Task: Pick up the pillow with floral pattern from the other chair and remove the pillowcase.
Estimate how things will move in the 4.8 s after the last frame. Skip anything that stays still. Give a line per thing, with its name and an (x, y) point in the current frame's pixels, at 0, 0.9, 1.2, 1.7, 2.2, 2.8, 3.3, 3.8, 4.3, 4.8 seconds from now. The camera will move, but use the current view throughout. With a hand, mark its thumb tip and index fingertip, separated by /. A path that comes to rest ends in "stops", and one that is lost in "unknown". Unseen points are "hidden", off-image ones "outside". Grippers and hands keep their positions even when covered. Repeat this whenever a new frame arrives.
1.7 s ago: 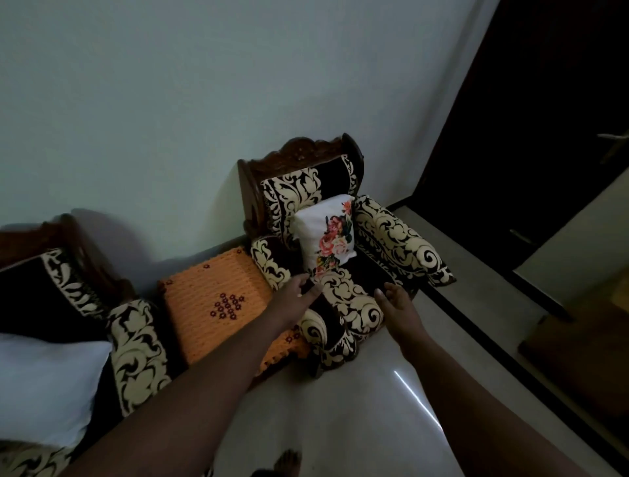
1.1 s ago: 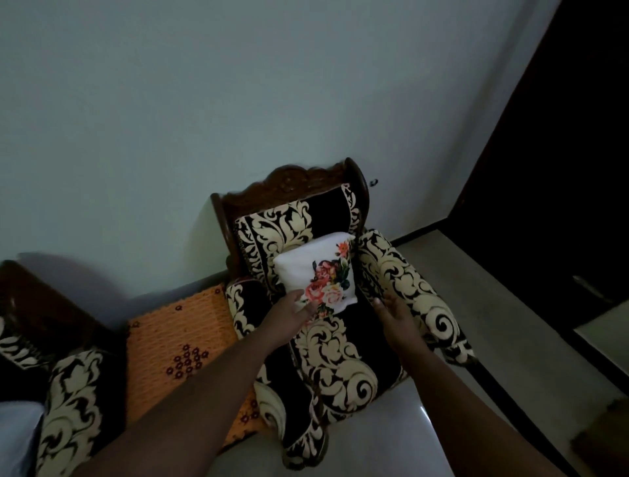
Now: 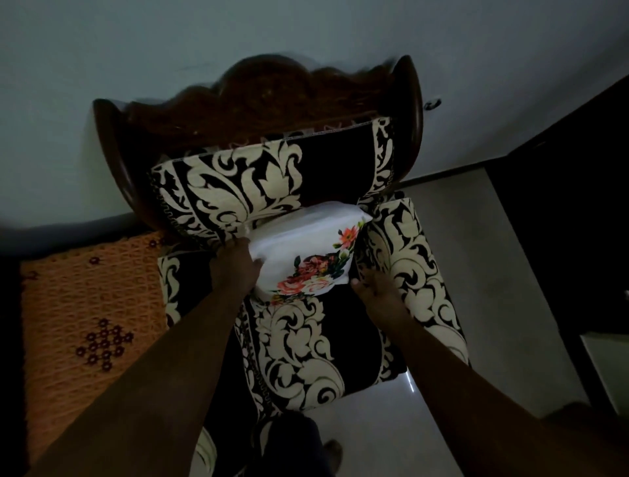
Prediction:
floral pillowcase: (305, 251) (397, 312) (460, 257) (468, 246) (472, 238) (465, 231) (452, 233) (449, 221) (462, 259) (466, 263)
white pillow: hidden hidden hidden hidden hidden (517, 342) (487, 320) (496, 326) (486, 319) (486, 334)
left hand: (264, 260)/(243, 241) (510, 302)/(488, 303) (490, 269)/(472, 281) (515, 294)/(511, 315) (515, 289)/(514, 305) (560, 302)/(465, 250) (527, 333)/(446, 274) (518, 293)/(471, 250) (534, 292)/(450, 237) (543, 279)/(474, 257)
right hand: (353, 280)/(358, 274) (473, 264)/(482, 284) (560, 257)/(572, 277) (546, 312)/(550, 299) (568, 302)/(556, 272) (556, 290)/(535, 280) (529, 272)/(529, 258) (516, 223)/(518, 206) (523, 229)/(507, 215) (532, 210)/(525, 215)

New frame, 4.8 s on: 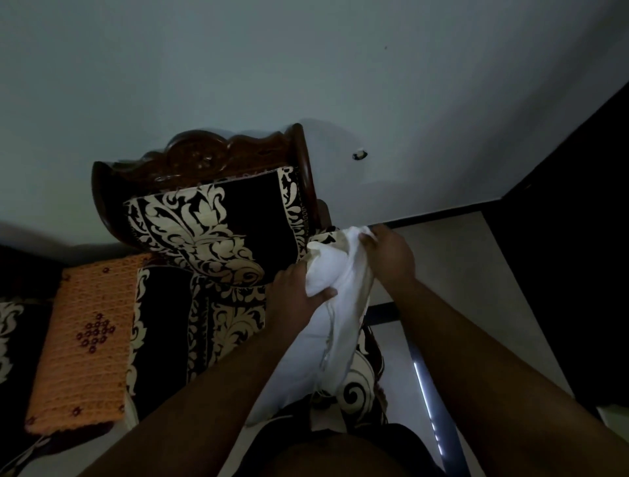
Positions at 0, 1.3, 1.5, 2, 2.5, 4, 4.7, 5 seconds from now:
floral pillowcase: (349, 285) (255, 287) (263, 294) (265, 288) (241, 274) (225, 310) (185, 345) (140, 341)
white pillow: (307, 334) (356, 273) (362, 274) (355, 280) (348, 271) (340, 286) (315, 277) (290, 295)
left hand: (341, 288)/(308, 271) (203, 222)/(209, 233) (194, 243)/(205, 248) (178, 236)/(186, 244) (153, 247)/(160, 251) (176, 233)/(180, 272) (150, 322)/(155, 342) (139, 323)/(142, 339)
right hand: (364, 236)/(368, 240) (342, 234)/(344, 224) (327, 232)/(355, 203) (309, 241)/(333, 238) (371, 203)/(398, 210) (271, 275)/(316, 271) (269, 250)/(293, 251) (227, 276)/(255, 273)

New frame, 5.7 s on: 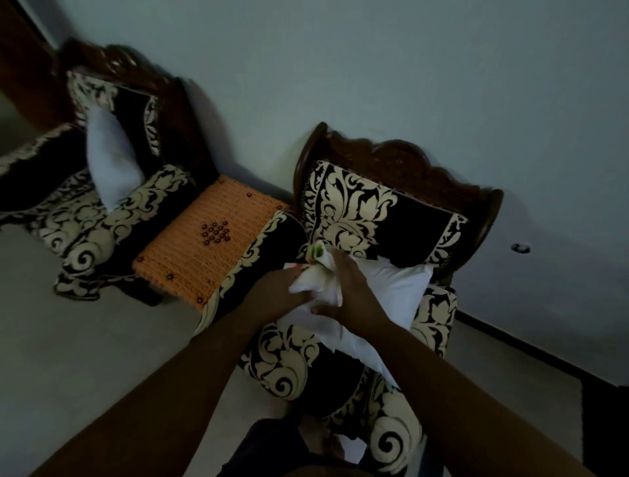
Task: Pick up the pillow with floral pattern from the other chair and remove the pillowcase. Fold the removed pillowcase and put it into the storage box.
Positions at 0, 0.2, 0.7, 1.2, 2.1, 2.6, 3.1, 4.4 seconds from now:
floral pillowcase: (314, 290) (297, 344) (132, 464) outside outside outside outside outside
left hand: (321, 293)/(310, 282) (300, 315)/(290, 307) (106, 420)/(90, 390) outside outside outside outside unknown
right hand: (308, 306)/(332, 250) (305, 324)/(308, 268) (157, 401)/(175, 368) outside outside outside outside outside

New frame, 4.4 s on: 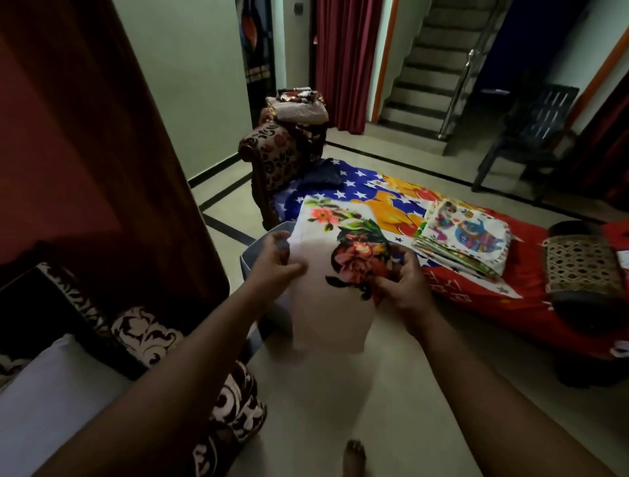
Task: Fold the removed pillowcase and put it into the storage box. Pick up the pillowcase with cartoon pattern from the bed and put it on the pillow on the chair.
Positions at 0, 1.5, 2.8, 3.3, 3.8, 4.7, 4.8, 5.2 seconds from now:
floral pillowcase: (336, 273) (288, 222) hidden hidden hidden hidden hidden hidden
cartoon elephant pillowcase: (467, 234) (467, 234) (467, 234) (467, 234) (467, 234) (488, 213) (492, 211) (515, 223)
left hand: (305, 266)/(291, 235) (281, 224)/(282, 226) (396, 183)/(389, 183) (438, 195)/(430, 196) (436, 214)/(430, 217) (482, 199)/(482, 202) (494, 193)/(495, 196) (525, 190)/(529, 185)
right hand: (369, 279)/(384, 248) (305, 217)/(301, 221) (420, 191)/(422, 198) (461, 203)/(464, 209) (459, 212)/(463, 219) (465, 207)/(483, 206) (485, 207)/(496, 205) (562, 184)/(567, 182)

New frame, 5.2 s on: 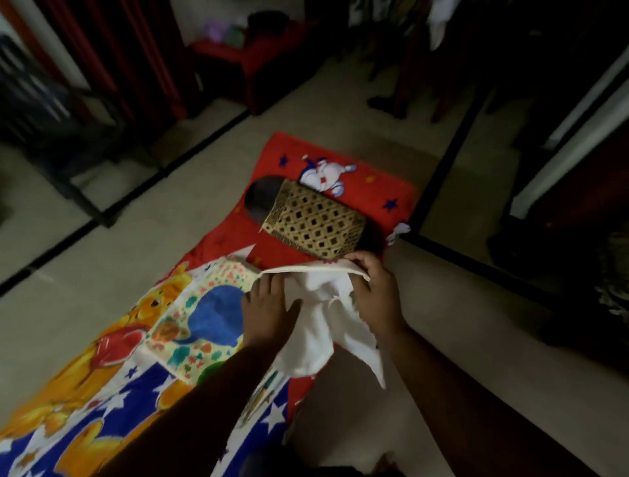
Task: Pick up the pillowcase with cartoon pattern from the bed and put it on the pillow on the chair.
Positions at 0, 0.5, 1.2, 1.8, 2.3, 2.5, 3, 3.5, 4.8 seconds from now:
cartoon elephant pillowcase: (319, 315) (469, 340) (608, 355) outside outside outside outside outside outside
left hand: (301, 301)/(280, 281) (508, 299)/(513, 272) outside outside outside outside outside outside outside
right hand: (351, 275)/(344, 262) (588, 286)/(597, 280) outside outside outside outside outside outside outside

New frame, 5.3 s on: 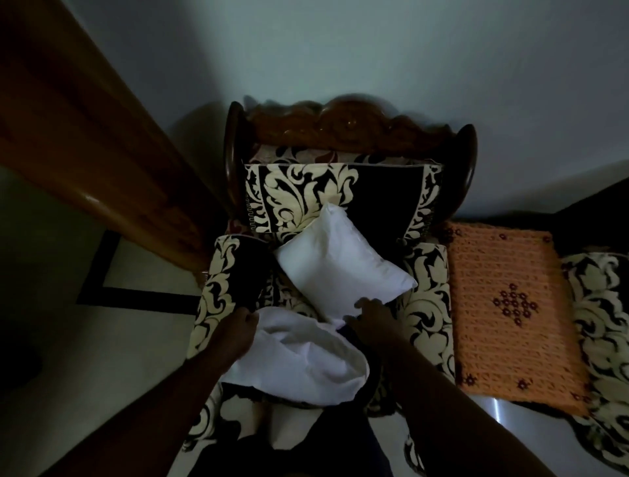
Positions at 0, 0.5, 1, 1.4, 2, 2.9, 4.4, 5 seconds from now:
cartoon elephant pillowcase: (295, 356) (293, 347) (279, 340) (261, 346) (267, 365) (316, 427) (385, 379) (275, 376)
white pillow: (339, 266) (338, 263) (328, 278) (353, 294) (391, 368) (434, 421) (377, 432) (376, 372)
left hand: (253, 313)/(249, 321) (254, 319)/(250, 324) (240, 308)/(235, 324) (227, 311)/(224, 318) (245, 311)/(243, 308) (336, 353)/(329, 353) outside/(379, 426) (377, 364)/(356, 331)
right hand: (345, 317)/(359, 310) (335, 272)/(366, 236) (328, 280)/(339, 269) (348, 301)/(359, 280) (428, 415)/(442, 403) outside/(529, 474) (427, 378)/(412, 364) outside/(445, 375)

